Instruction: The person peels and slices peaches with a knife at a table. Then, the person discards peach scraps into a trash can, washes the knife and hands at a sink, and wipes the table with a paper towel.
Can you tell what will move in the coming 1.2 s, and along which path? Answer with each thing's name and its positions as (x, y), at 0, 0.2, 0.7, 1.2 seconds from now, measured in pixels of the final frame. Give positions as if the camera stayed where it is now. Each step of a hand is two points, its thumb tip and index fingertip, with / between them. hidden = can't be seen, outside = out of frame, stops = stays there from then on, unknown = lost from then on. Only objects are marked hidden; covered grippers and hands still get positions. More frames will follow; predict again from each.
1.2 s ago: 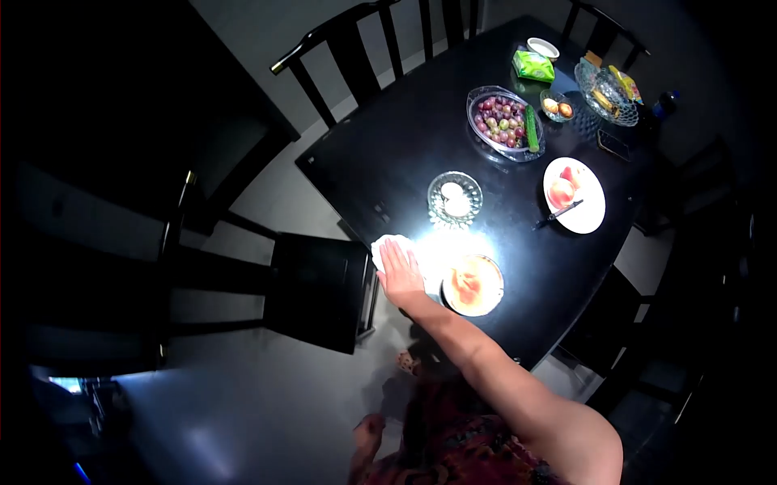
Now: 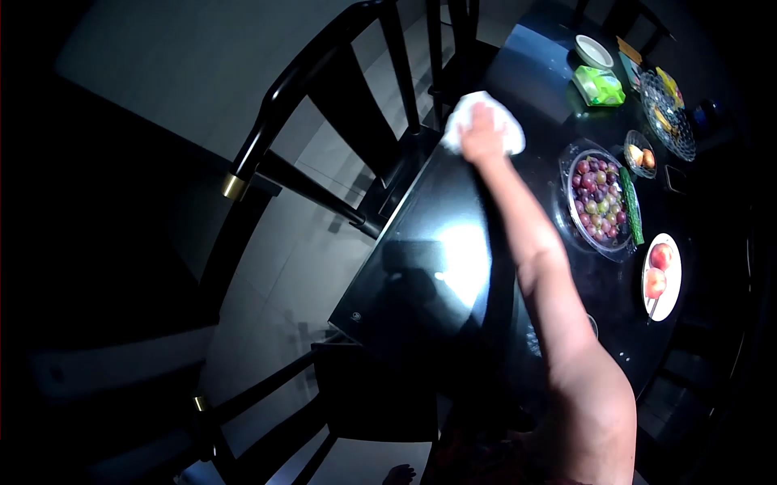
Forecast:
white paper towel: (483, 124) (412, 235) (533, 430) (562, 477)
left hand: (405, 469)/(404, 463) (397, 466)/(395, 460) outside outside
right hand: (461, 129)/(478, 107) (387, 251)/(394, 213) (523, 445)/(525, 432) (563, 474)/(570, 467)

